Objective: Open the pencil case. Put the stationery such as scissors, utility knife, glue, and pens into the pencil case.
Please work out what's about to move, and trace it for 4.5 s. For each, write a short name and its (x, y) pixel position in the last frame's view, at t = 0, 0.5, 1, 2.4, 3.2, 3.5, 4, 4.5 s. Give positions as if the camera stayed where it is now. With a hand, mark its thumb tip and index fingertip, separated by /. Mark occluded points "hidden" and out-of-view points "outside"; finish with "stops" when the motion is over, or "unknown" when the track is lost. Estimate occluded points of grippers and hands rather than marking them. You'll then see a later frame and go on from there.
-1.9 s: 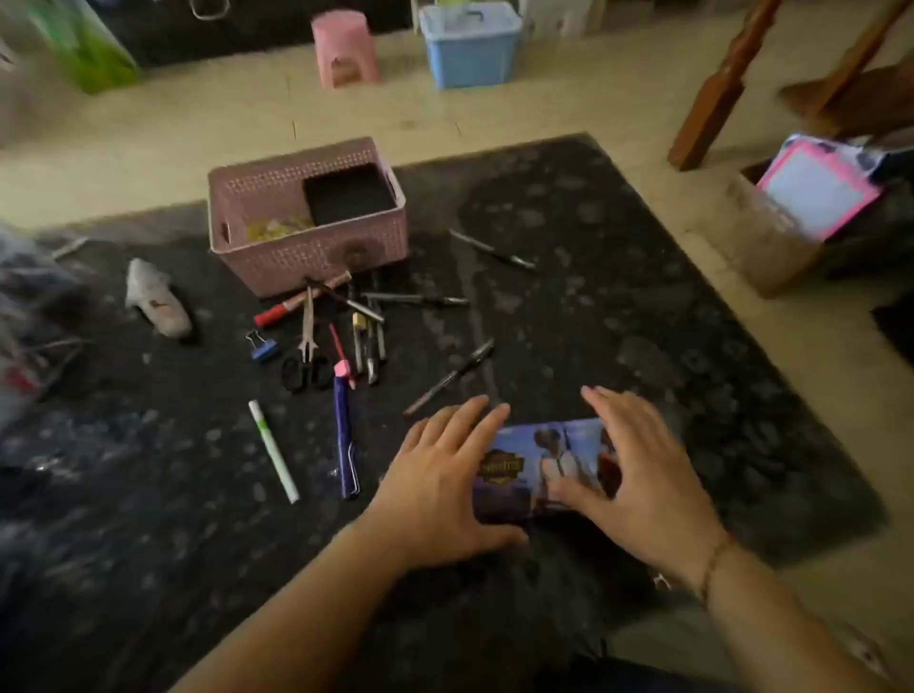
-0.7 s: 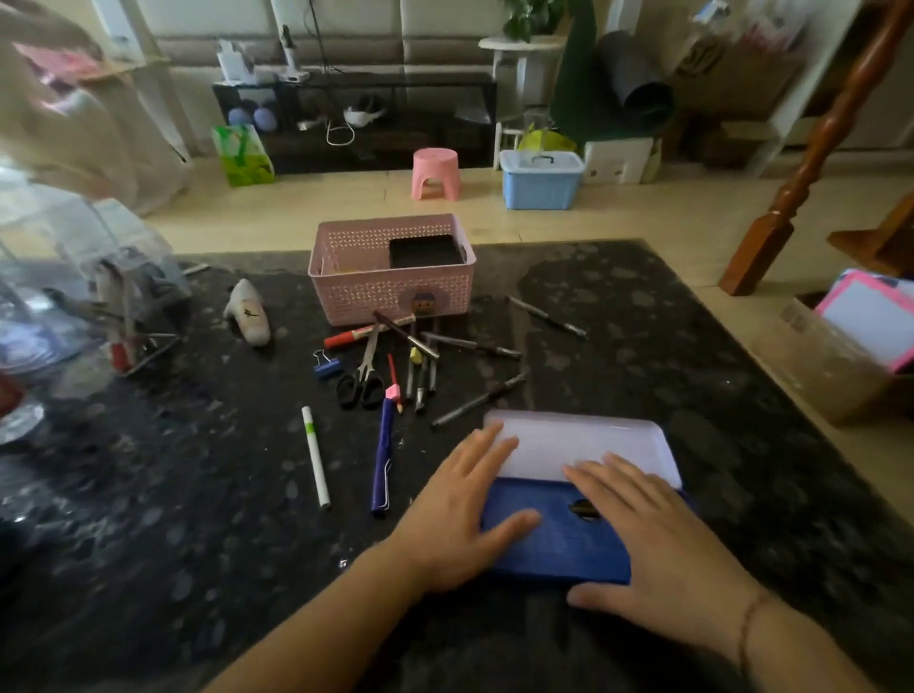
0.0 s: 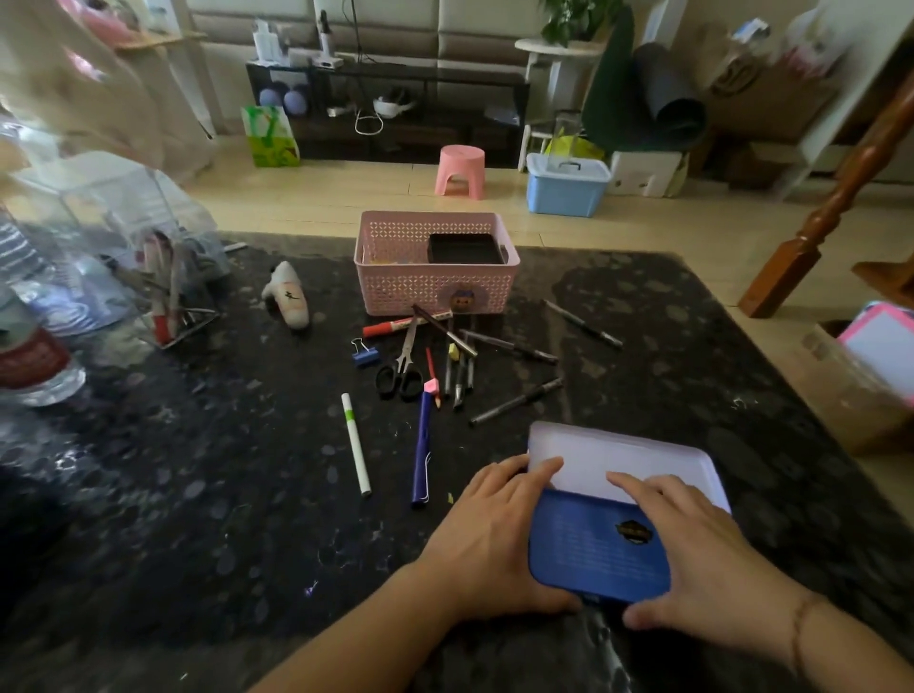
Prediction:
blue tin pencil case: (621, 493) (619, 489) (618, 479) (586, 511) (586, 511) (617, 501) (629, 506) (629, 506)
blue inner tray: (614, 547) (611, 547) (620, 545) (826, 536) stops
black-handled scissors: (404, 363) (404, 363) (404, 363) (404, 363) (400, 326) (619, 546) (576, 563) (588, 562)
dark blue fountain pen: (423, 447) (423, 447) (423, 447) (437, 420) (413, 457) stops
left hand: (587, 595)/(562, 447) (585, 593)/(559, 444) (588, 598)/(554, 435) (435, 475)/(444, 434) (530, 585)/(538, 467) (567, 589)/(559, 455) (565, 598)/(574, 509) (560, 598)/(586, 542)
right hand: (607, 619)/(602, 461) (606, 619)/(592, 465) (609, 616)/(599, 475) (570, 484)/(572, 460) (411, 314)/(389, 297) (622, 532)/(603, 497) (598, 547)/(572, 536) (618, 531)/(625, 524)

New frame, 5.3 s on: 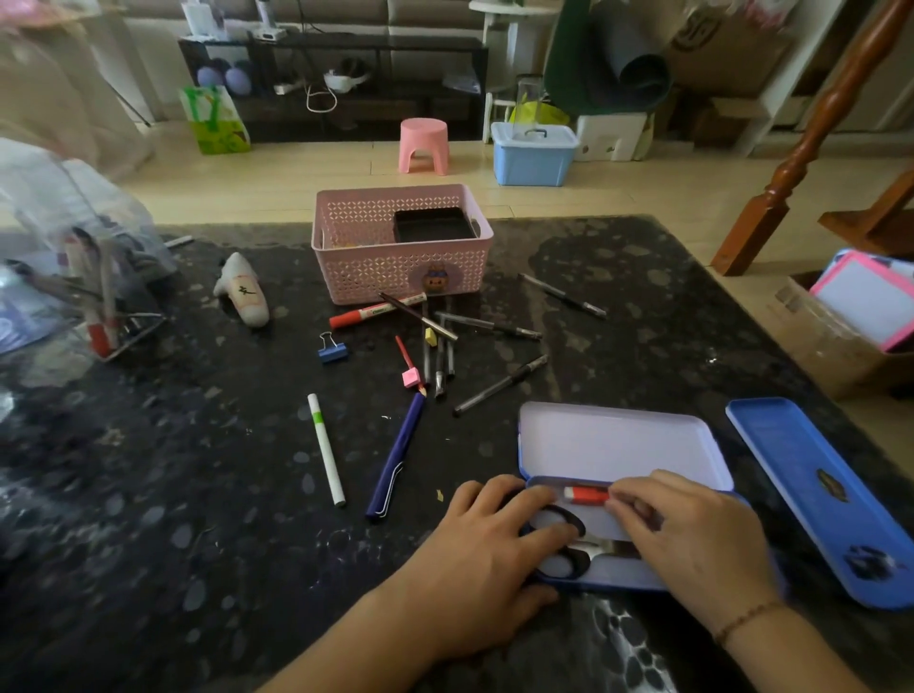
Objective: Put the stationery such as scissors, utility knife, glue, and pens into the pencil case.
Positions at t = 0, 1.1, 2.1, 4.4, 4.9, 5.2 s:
black-handled scissors: (588, 546) (586, 545) (607, 547) (652, 534) stops
dark blue fountain pen: (396, 457) (412, 421) (654, 518) (668, 518) stops
large red-capped marker: (376, 310) (376, 310) (376, 310) hidden (685, 580) (684, 579)
small red-capped white marker: (597, 496) (615, 503) (645, 506) stops
left hand: (559, 585)/(581, 519) (420, 450)/(408, 403) (586, 544)/(596, 513) unknown
right hand: (613, 519)/(611, 501) (610, 497)/(620, 486) (681, 536)/(678, 510) (781, 446)/(771, 436) (785, 450)/(760, 440) unknown

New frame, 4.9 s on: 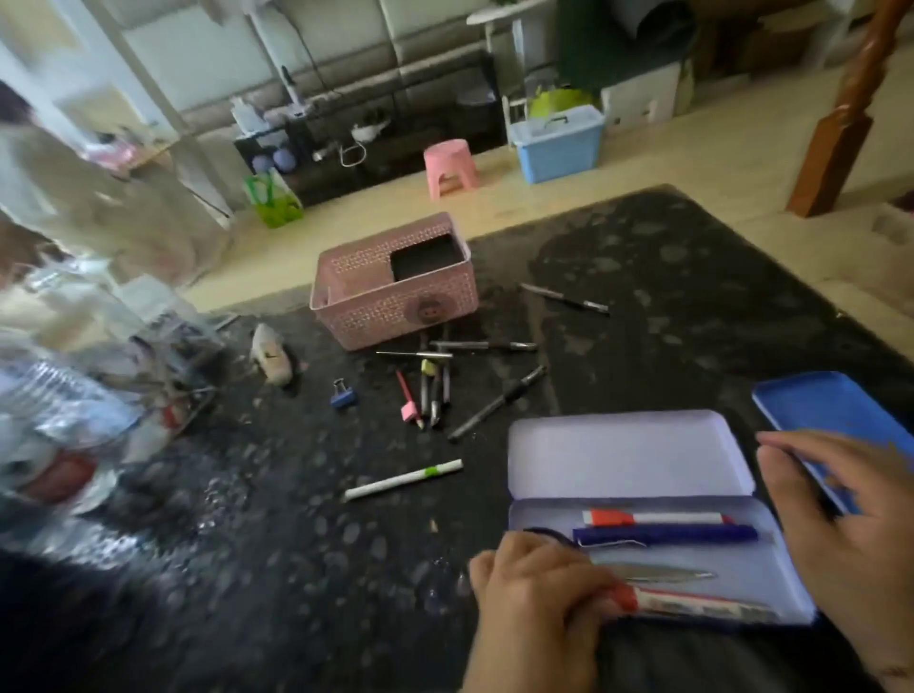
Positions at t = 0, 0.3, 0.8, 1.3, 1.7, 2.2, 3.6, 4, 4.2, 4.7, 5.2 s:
blue binder clip: (343, 397) (343, 397) hidden hidden hidden hidden hidden (761, 558) stops
dark brown and silver craft knife: (414, 354) (414, 354) (414, 354) (414, 354) (414, 354) (440, 343) (668, 577) (668, 560) stops

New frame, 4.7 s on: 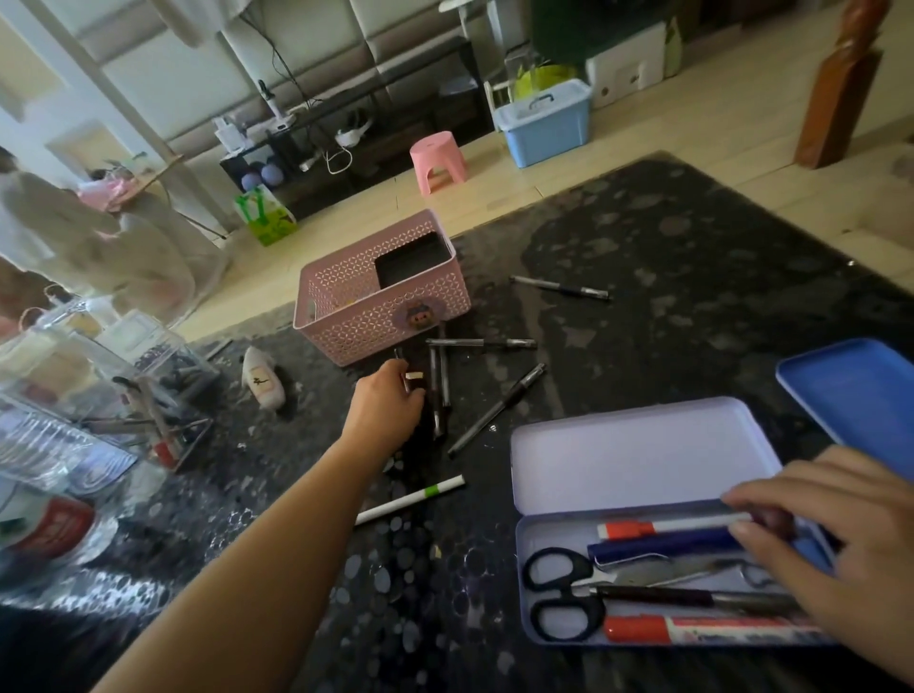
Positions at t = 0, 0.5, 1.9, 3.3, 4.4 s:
blue inner tray: (860, 400) (860, 400) (860, 400) (860, 400) (552, 657)
small pink eraser: hidden hidden (453, 548) (548, 540) hidden
small yellow eraser: (414, 379) (419, 380) hidden (532, 537) hidden
left hand: (415, 384)/(406, 366) (417, 379)/(414, 378) (462, 543)/(478, 517) (532, 544)/(530, 494) (498, 599)/(496, 511)
right hand: (742, 525)/(724, 507) (753, 521)/(735, 502) (534, 588)/(543, 564) (558, 539)/(565, 541) outside/(554, 542)

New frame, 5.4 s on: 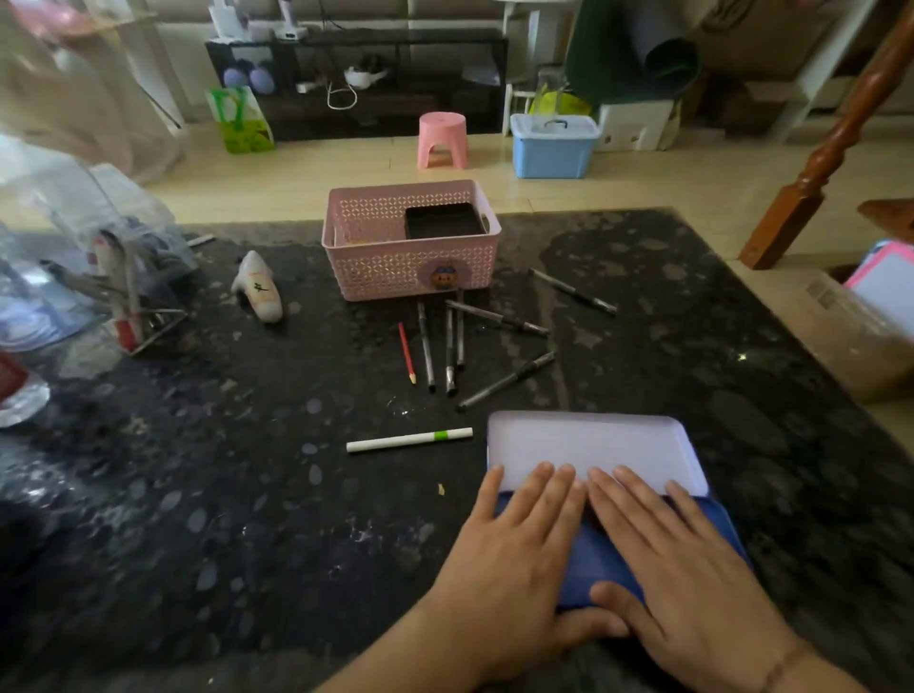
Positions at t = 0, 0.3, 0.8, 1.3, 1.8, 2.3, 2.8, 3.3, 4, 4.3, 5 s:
black gel pen: (507, 380) (507, 380) (501, 386) (675, 514) (606, 534) (586, 512) stops
black gel pen: (497, 317) (497, 317) (497, 317) (497, 317) (497, 317) (497, 317) (498, 316) (642, 534) (601, 524) stops
left hand: (627, 612)/(578, 479) (583, 599)/(532, 496) (569, 605)/(549, 457) (593, 512)/(589, 489) (546, 533)/(540, 535) (526, 524)/(534, 507) (520, 516)/(527, 464) (524, 520)/(530, 486) (534, 540)/(539, 506) (529, 529)/(540, 498) (525, 521)/(513, 431)
right hand: (582, 574)/(592, 491) (669, 566)/(678, 482) (514, 364)/(511, 356) (617, 526)/(619, 514) (643, 532)/(646, 527) (613, 555)/(621, 524) (520, 327)/(526, 309) (703, 559)/(694, 523) (663, 539)/(676, 509) (645, 541)/(654, 504) (591, 299)/(603, 300)

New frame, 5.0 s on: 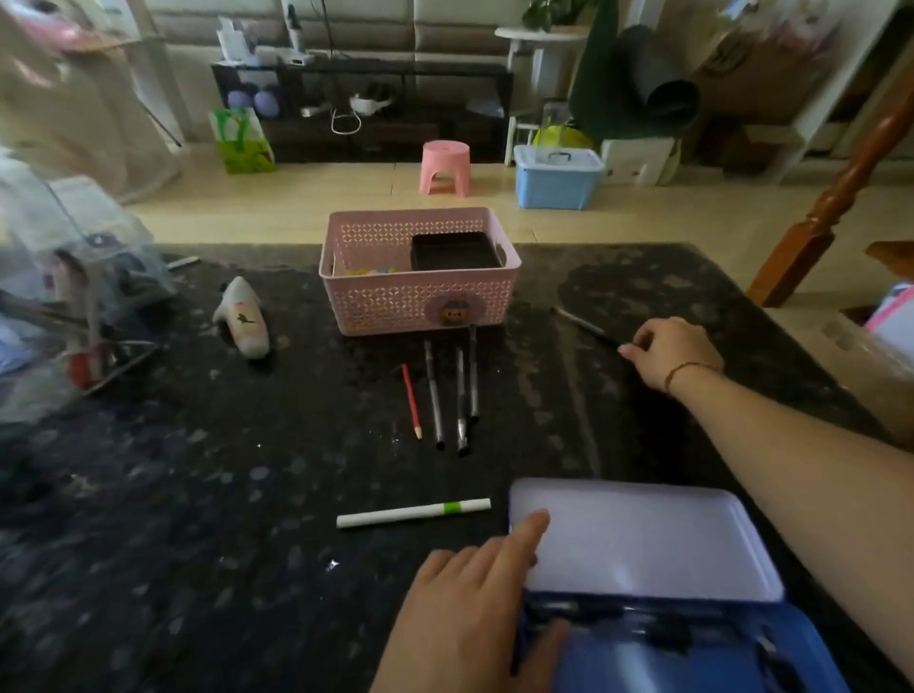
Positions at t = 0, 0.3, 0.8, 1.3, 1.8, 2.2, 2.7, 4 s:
black gel pen: (594, 330) (751, 344) (685, 650) (636, 642) (630, 626) stops
black gel pen: (461, 402) (461, 402) (461, 402) (461, 402) (461, 402) (459, 394) (464, 385) outside
left hand: (570, 644)/(549, 516) (600, 597)/(563, 463) outside/(654, 683) (609, 679)/(598, 676) (594, 692)/(578, 657) (576, 667)/(553, 648) (439, 526)/(461, 507) outside/(621, 663)
right hand: (618, 341)/(631, 342) outside/(876, 338) (809, 667)/(806, 664) (716, 674)/(745, 670) (726, 651)/(761, 636) (439, 412)/(468, 428) (469, 413)/(498, 431) outside

